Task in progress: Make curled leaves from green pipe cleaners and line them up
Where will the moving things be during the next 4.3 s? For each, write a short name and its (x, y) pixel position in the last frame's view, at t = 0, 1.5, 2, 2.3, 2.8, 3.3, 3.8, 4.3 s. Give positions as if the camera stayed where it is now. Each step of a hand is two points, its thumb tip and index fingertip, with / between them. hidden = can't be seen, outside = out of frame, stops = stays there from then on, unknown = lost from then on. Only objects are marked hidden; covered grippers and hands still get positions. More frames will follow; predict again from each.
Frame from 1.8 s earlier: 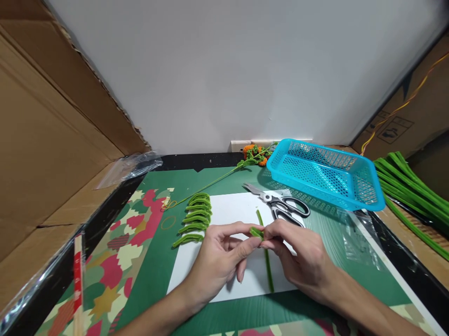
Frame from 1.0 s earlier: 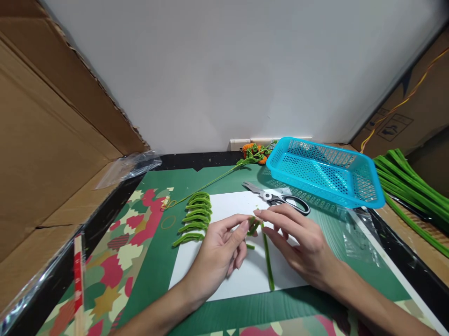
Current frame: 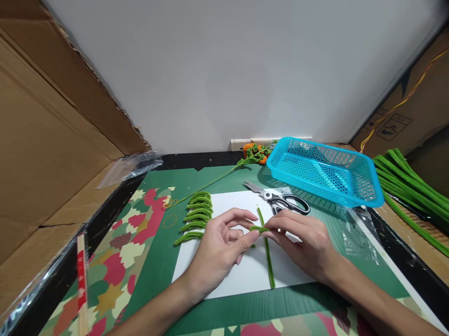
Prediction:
left hand: (264, 232)/(257, 223) (265, 233)/(251, 216) (251, 239)/(252, 231) (255, 224)/(255, 244) (253, 241)/(256, 250) (260, 226)/(254, 242) (263, 234)/(254, 244) (247, 244)/(252, 249)
right hand: (268, 231)/(263, 234) (270, 236)/(262, 237) (260, 231)/(263, 240) (274, 235)/(262, 239) (257, 235)/(264, 246) (272, 233)/(261, 236) (264, 234)/(261, 238) (255, 234)/(262, 244)

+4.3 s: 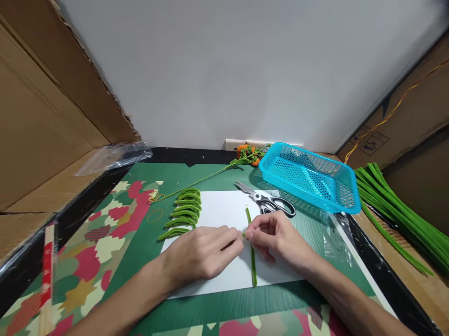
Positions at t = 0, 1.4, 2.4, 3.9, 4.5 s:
short green pipe cleaner piece: (243, 235) (242, 226) (241, 227) (232, 216) (234, 218)
left hand: (234, 243)/(238, 248) (243, 230)/(245, 236) (240, 233)/(241, 241) (227, 218)/(235, 216) (230, 219)/(235, 218)
right hand: (242, 233)/(249, 244) (252, 228)/(247, 232) (252, 226)/(250, 236) (257, 217)/(257, 226) (281, 201)/(278, 212)

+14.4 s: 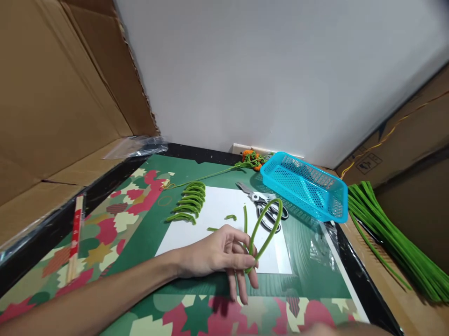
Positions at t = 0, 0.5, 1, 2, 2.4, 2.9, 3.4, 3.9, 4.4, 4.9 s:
long green pipe cleaner: (278, 201) (279, 206) (266, 185) (264, 177) (259, 189) (263, 186) (261, 184) (273, 180) (280, 185) (284, 187)
left hand: (260, 261)/(254, 267) (258, 252)/(252, 260) (251, 227)/(247, 234) (251, 217)/(248, 219) (256, 228)/(253, 230) (254, 229)/(255, 232) (254, 226)/(248, 225) (245, 210)/(248, 216) (250, 218)/(251, 227) (258, 236)/(250, 252)

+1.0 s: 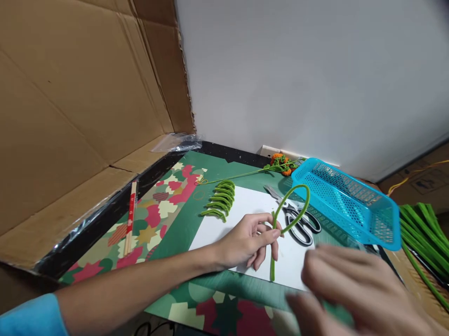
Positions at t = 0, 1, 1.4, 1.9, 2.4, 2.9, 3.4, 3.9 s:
long green pipe cleaner: (304, 188) (299, 179) (292, 190) (297, 188) (296, 186) (310, 183) (320, 190) (325, 192)
left hand: (287, 229)/(279, 235) (284, 218)/(278, 220) (290, 232)/(283, 232) (287, 232)/(284, 235) (288, 229)/(278, 226) (278, 211)/(278, 217) (283, 219)/(282, 228) (292, 240)/(281, 254)

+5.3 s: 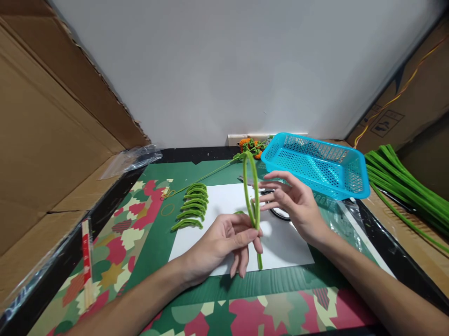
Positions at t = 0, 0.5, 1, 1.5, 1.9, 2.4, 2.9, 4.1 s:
long green pipe cleaner: (248, 154) (211, 153) (176, 321) (156, 275) (243, 147) (278, 171) (279, 172) (304, 185)
left hand: (263, 231)/(260, 239) (256, 221)/(255, 226) (249, 228)/(257, 233) (244, 220)/(250, 223) (256, 218)/(255, 230) (271, 240)/(261, 253) (273, 243)/(264, 254) (269, 247)/(258, 257)
right hand: (271, 193)/(265, 181) (256, 222)/(251, 218) (259, 228)/(252, 231) (270, 205)/(263, 204) (277, 191)/(274, 164) (284, 177)/(281, 158) (281, 180)/(272, 166) (307, 172)/(284, 191)

